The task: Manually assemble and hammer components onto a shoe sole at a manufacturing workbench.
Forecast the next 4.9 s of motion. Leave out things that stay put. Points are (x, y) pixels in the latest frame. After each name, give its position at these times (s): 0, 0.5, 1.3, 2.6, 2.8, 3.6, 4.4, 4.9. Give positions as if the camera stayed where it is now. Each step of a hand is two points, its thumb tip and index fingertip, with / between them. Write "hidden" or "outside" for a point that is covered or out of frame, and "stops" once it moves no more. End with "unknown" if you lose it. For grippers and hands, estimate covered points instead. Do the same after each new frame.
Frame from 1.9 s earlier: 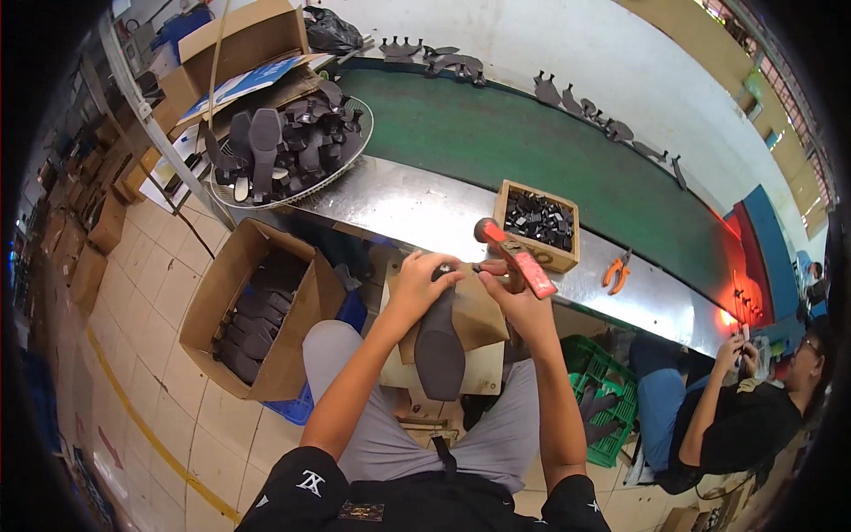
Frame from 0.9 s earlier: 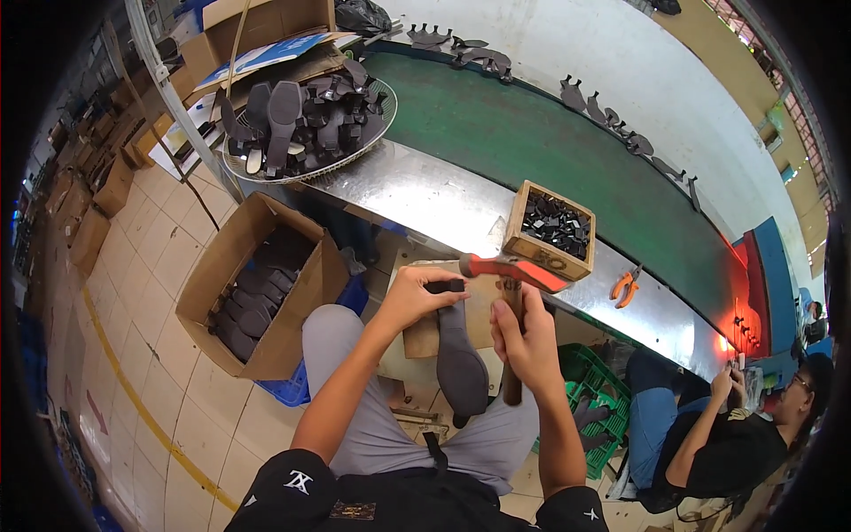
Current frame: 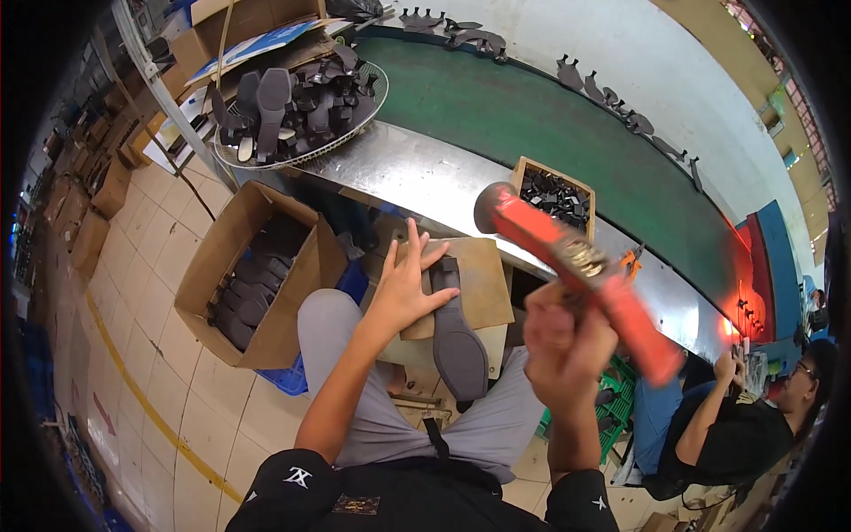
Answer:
red-headed hammer with wooden handle: (574, 279) (500, 277) (476, 314) stops
dark grey heeled shoe sole: (455, 336) (459, 339) (475, 480) (262, 53) (281, 79) hidden hidden hidden
small black heel tip: (448, 265) (464, 322) (496, 449) hidden hidden hidden hidden hidden
left hand: (461, 293)/(414, 216) (452, 289)/(449, 260) (497, 465)/(505, 480) (248, 78)/(239, 78) (289, 112)/(291, 105) (340, 287)/(337, 280) (416, 232)/(419, 228) (441, 231)/(442, 216)
right hand: (511, 298)/(522, 264) (491, 288)/(493, 267) (530, 441)/(479, 448) (571, 384)/(556, 379) (556, 390)/(543, 391) (513, 378)/(512, 388) (522, 269)/(503, 268) (507, 275)/(492, 262)

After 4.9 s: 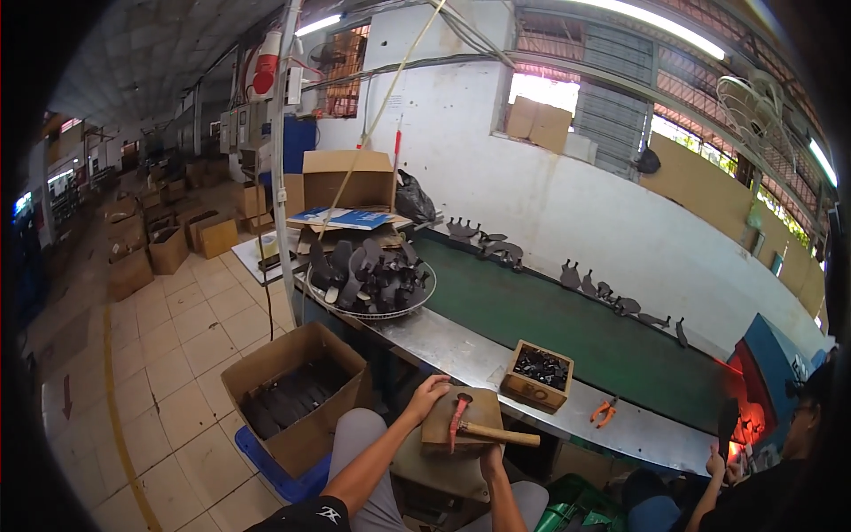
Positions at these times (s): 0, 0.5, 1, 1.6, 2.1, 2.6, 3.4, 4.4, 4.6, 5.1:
red-headed hammer with wooden handle: (477, 430) (477, 430) (477, 430) (477, 430) (477, 430) (477, 430) (545, 506) (528, 510) (533, 514) (593, 483)
dark grey heeled shoe sole: (727, 426) (727, 426) (727, 426) (641, 428) (626, 428) (486, 366) (494, 430) (470, 442) stops
left hand: (447, 387)/(449, 379) (436, 398)/(438, 386) (371, 389)/(385, 386) (362, 386)/(378, 382) (379, 397)/(382, 385) (454, 446)/(454, 398) (462, 400)/(454, 394) (505, 361)/(506, 357) (508, 366)/(508, 361) (541, 374)/(540, 377)
right hand: (496, 432)/(485, 425) (479, 455)/(470, 455) outside (631, 454)/(638, 448) (638, 423)/(639, 426) (480, 453)/(509, 412) (532, 504)/(524, 510) (522, 506)/(521, 511) (525, 508)/(529, 508) (554, 472)/(551, 463)

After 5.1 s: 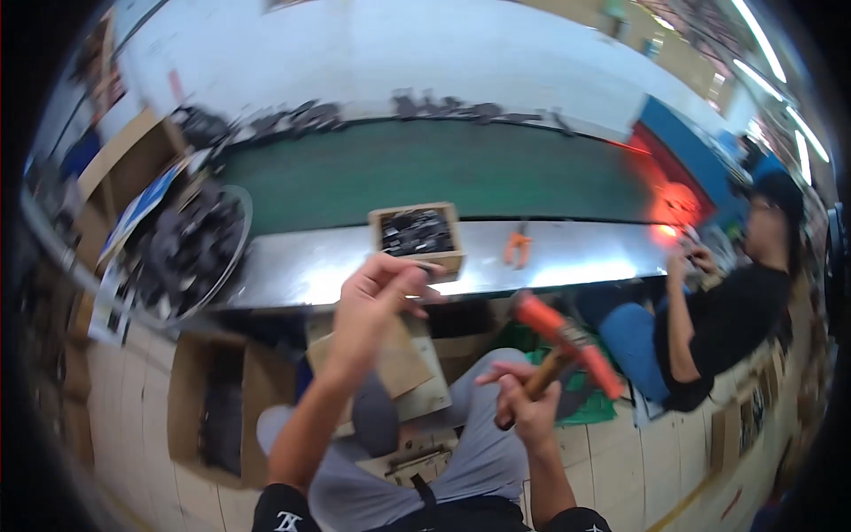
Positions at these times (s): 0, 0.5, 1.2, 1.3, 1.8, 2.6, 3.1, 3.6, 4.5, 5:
red-headed hammer with wooden handle: (556, 359) (506, 345) (459, 349) (457, 348) (391, 300) (367, 326) (377, 346) (419, 351) (366, 368) (375, 377)
dark grey heeled shoe sole: (374, 410) (374, 410) (374, 410) (374, 410) (375, 397) (380, 401) (383, 404) (383, 403) (416, 492) (422, 517)
small black heel tip: (428, 270) (398, 403) (383, 406) (381, 410) (357, 338) (355, 338) (355, 340) (356, 339) (394, 433) (401, 460)
left hand: (411, 271)/(414, 270) (395, 406)/(364, 378) (384, 419)/(344, 387) (379, 415)/(326, 375) (359, 344)/(352, 333) (359, 347)/(350, 334) (359, 350)/(355, 335) (364, 365)/(312, 316) (396, 451)/(388, 448) (403, 472)/(431, 487)
right hand: (502, 380)/(491, 367) (409, 404)/(403, 386) (395, 415)/(390, 394) (394, 412)/(388, 395) (373, 345)/(372, 336) (373, 368)/(369, 340) (389, 384)/(384, 351) (400, 393)/(397, 356) (397, 380)/(380, 352) (411, 448)/(388, 472)

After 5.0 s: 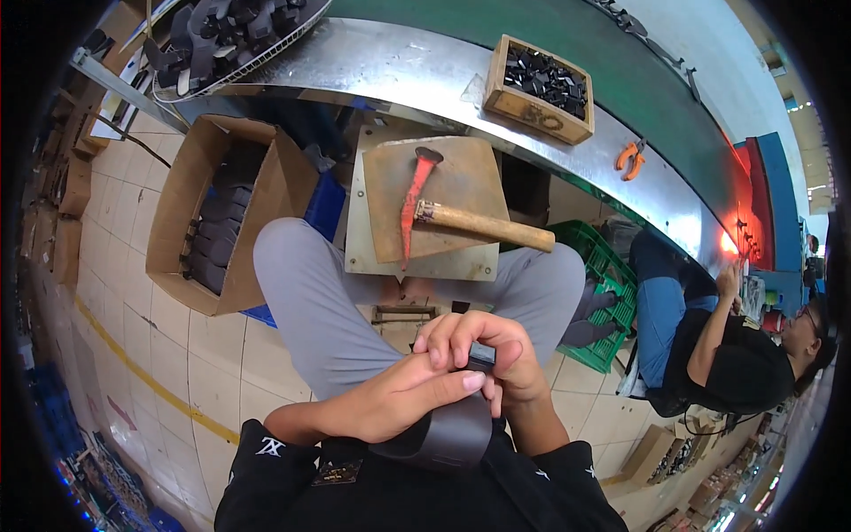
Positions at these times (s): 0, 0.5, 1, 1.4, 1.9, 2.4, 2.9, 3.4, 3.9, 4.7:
dark grey heeled shoe sole: (452, 426) (451, 440) (451, 429) (456, 463) (457, 502) (463, 494) (268, 2) hidden hidden hidden
dark grey heeled shoe sole: hidden hidden (738, 220) (738, 220) (738, 220) (738, 220) (738, 220) (738, 220) (677, 192) (395, 474)
small black heel tip: (481, 355) (476, 374) (471, 365) (502, 410) (521, 459) (532, 452) hidden hidden hidden hidden
left hand: (477, 373)/(492, 399) (475, 395)/(495, 415) (468, 383)/(483, 416) (497, 420)/(498, 452) (496, 481)/(494, 498) (514, 468)/(503, 498) (211, 17)/(225, 25) (299, 41)/(291, 30) (412, 127)/(409, 132) (415, 302)/(399, 216)
right hand: (523, 353)/(450, 362) (515, 368)/(445, 380) (509, 355)/(437, 364) (509, 432)/(487, 392) (523, 483)/(509, 433) (538, 472)/(518, 429) (612, 287)/(598, 285) (585, 295)/(556, 306) (669, 217)/(683, 219) (408, 357)/(404, 327)

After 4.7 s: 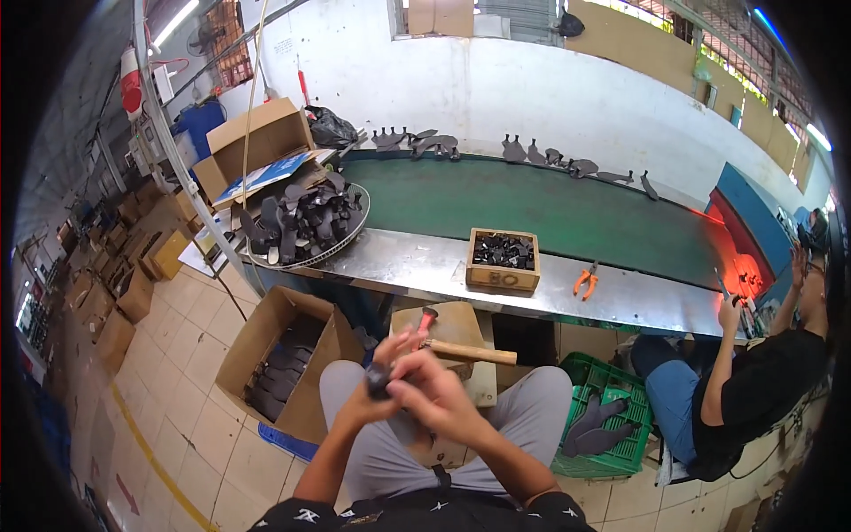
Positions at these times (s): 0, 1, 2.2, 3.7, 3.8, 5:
red-headed hammer with wooden handle: (452, 350) (532, 359) (592, 345) (434, 311) (432, 310) (467, 297)
dark grey heeled shoe sole: (379, 383) (435, 356) (462, 346) (448, 373) stops
small black heel tip: hidden hidden (518, 301) (420, 323) (420, 323) (438, 319)
left hand: (418, 384)/(404, 331) (435, 349)/(399, 305) (505, 302)/(523, 296) (437, 327)/(435, 315) (437, 327)/(435, 315) (445, 342)/(410, 290)
right hand: (403, 383)/(401, 367) (511, 390)/(514, 383) (559, 357)/(553, 348) (448, 324)/(442, 308) (447, 322)/(442, 307) (456, 330)/(458, 305)

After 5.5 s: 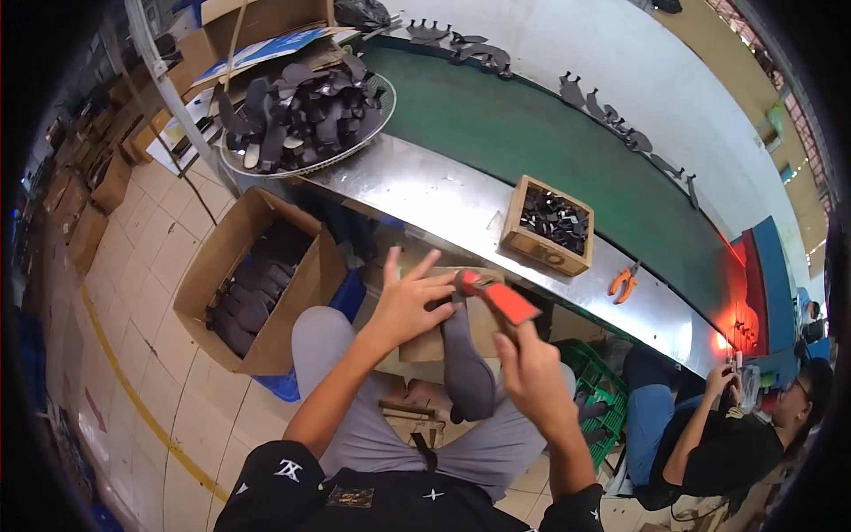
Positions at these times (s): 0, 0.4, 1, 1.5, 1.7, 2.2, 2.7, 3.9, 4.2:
red-headed hammer with wooden handle: (503, 313) (466, 324) (500, 350) stops
dark grey heeled shoe sole: (464, 359) (458, 461) (452, 511) (457, 490) (456, 324) (288, 89) hidden hidden hidden
small black heel tip: (473, 346) (485, 410) (502, 480) (501, 450) hidden hidden hidden hidden hidden
left hand: (451, 309)/(452, 284) (481, 435)/(461, 431) (495, 485)/(501, 504) (493, 466)/(488, 474) (423, 255)/(406, 257) (275, 78)/(267, 79) (318, 267)/(321, 258) (350, 295)/(343, 290) (346, 296)/(340, 290)
right hand: (497, 330)/(500, 317) (480, 341)/(477, 307) (510, 495)/(494, 467) (506, 467)/(500, 440) (569, 394)/(551, 388) (551, 405)/(537, 409) (569, 379)/(555, 391) (526, 361)/(533, 360) (524, 363)/(532, 360)

